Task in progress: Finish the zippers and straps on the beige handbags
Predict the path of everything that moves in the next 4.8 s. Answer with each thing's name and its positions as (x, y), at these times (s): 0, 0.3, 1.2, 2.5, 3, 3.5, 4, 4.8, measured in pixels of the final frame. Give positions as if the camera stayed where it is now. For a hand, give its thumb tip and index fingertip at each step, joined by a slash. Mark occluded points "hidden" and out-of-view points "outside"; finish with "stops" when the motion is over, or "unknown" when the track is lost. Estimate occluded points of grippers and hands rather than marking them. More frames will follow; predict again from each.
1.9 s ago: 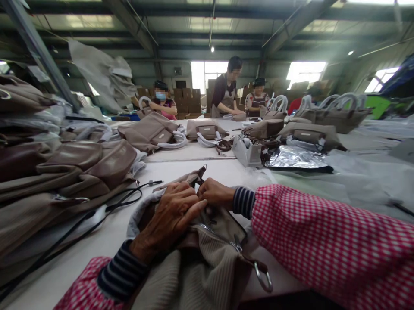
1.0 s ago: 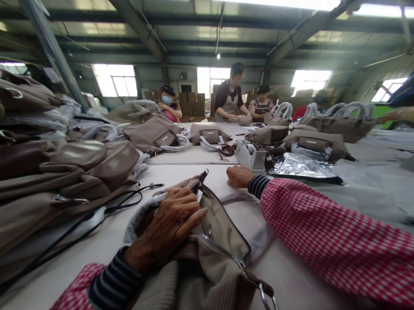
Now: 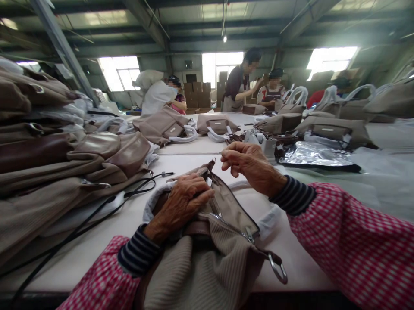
beige corduroy handbag: (204, 241) (206, 237) (216, 232) (213, 232) (210, 220) (210, 217) (209, 209) (204, 238)
coiled brown leather strap: (234, 138) (234, 138) (234, 138) (234, 138) (234, 138) (234, 138) (232, 140) (226, 164)
left hand: (215, 191)/(208, 202) (213, 191)/(208, 202) (217, 197)/(209, 210) (213, 188)/(218, 191) (211, 180)/(212, 178) (212, 181)/(212, 182) (210, 180)/(210, 182) (203, 189)/(204, 193)
right hand: (218, 156)/(222, 161) (234, 156)/(237, 162) (228, 212)/(217, 214) (213, 183)/(210, 181) (216, 181)/(213, 179) (218, 178)/(219, 182) (230, 146)/(232, 147) (228, 181)/(230, 184)

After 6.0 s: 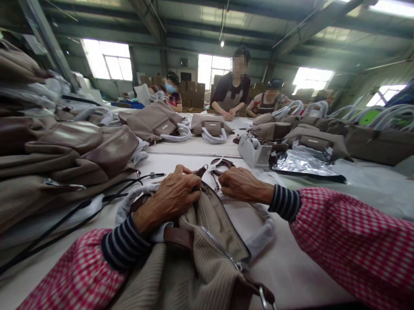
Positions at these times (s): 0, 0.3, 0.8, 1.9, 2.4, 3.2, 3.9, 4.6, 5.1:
beige corduroy handbag: (191, 250) (191, 251) (189, 251) (188, 258) (193, 256) stops
coiled brown leather strap: (223, 167) (223, 167) (222, 168) (215, 174) (212, 173) stops
right hand: (224, 187)/(225, 190) (227, 190)/(226, 192) (223, 187)/(224, 191) (209, 196)/(208, 203) (210, 197)/(212, 203) (204, 195)/(206, 198) stops

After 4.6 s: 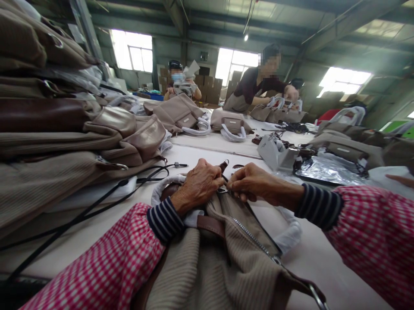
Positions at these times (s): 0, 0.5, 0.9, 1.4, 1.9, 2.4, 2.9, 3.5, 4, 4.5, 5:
coiled brown leather strap: (237, 169) (237, 169) (237, 168) (237, 169) (236, 169) (237, 169) (238, 169) hidden hidden (248, 174) (252, 175)
left hand: (221, 179)/(219, 185) (221, 178)/(219, 185) (221, 178)/(220, 184) (221, 178)/(219, 184) (221, 178)/(219, 185) (221, 178)/(219, 186) (220, 179)/(218, 186) (221, 180)/(218, 187) (222, 180)/(219, 187) (213, 186)/(222, 180) (216, 186)/(219, 188)
right hand: (231, 188)/(232, 192) (230, 189)/(232, 192) (229, 188)/(230, 193) (230, 190)/(232, 193) (230, 187)/(232, 191) (233, 192)/(233, 192) (230, 191)/(235, 191) (227, 190)/(233, 191) (227, 190)/(233, 190) (224, 192)/(227, 196) (226, 191)/(224, 195)

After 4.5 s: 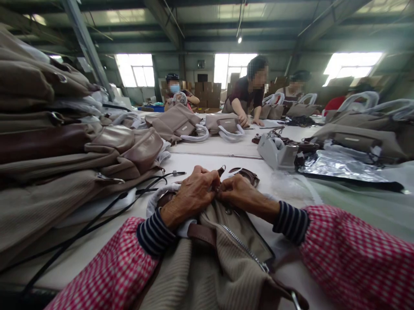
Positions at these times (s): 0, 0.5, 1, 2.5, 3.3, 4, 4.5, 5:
beige corduroy handbag: (210, 250) (209, 251) (196, 250) (210, 260) (212, 255) (216, 256) stops
coiled brown leather strap: (244, 177) (248, 177) (247, 178) (253, 175) (248, 176) (245, 173) stops
left hand: (210, 191)/(219, 185) (213, 191)/(217, 193) (214, 192)/(216, 194) (219, 190)/(219, 191) (214, 189)/(216, 185) (224, 191)/(227, 190) (229, 189)/(230, 188) (229, 185)/(229, 191)
right hand: (221, 197)/(225, 201) (223, 196)/(222, 200) (224, 196)/(220, 198) (234, 193)/(230, 193) (227, 191)/(223, 191) (228, 191)/(231, 194) (259, 208)/(258, 209) (240, 182)/(239, 187)

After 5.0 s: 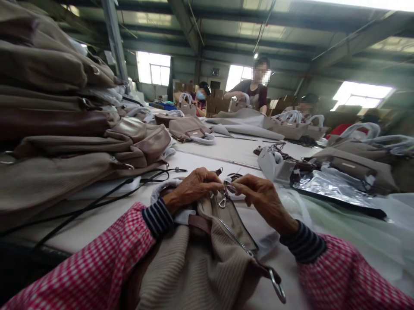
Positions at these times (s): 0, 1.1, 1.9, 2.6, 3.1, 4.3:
beige corduroy handbag: (204, 245) (204, 233) (208, 238) (210, 245) (197, 250) (209, 248)
coiled brown leather strap: (235, 181) (235, 181) (235, 181) (240, 184) (238, 184) (228, 198)
left hand: (225, 186)/(224, 192) (221, 187)/(222, 190) (221, 189)/(219, 195) (224, 205)/(231, 211) (197, 214)/(210, 226) (217, 197)/(228, 208)
right hand: (235, 185)/(234, 190) (224, 182)/(222, 190) (223, 189)/(224, 194) (253, 200)/(244, 194) (254, 195)/(241, 196) (217, 245)/(220, 242)

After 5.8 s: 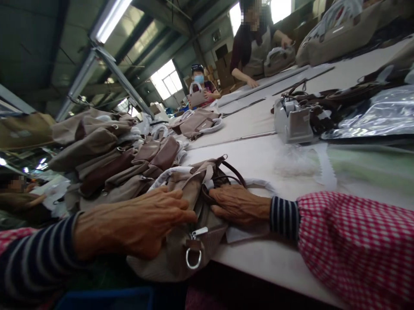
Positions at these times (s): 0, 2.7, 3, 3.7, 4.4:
beige corduroy handbag: (188, 220) (211, 191) (199, 122) (190, 118) (190, 118)
beige handbag with brown leather base: (123, 164) (123, 164) (123, 164) (122, 165) (102, 166)
left hand: (166, 232)/(194, 227) (170, 229)/(171, 192) (138, 128)/(131, 118) (119, 164)/(115, 163) (71, 156)/(73, 159)

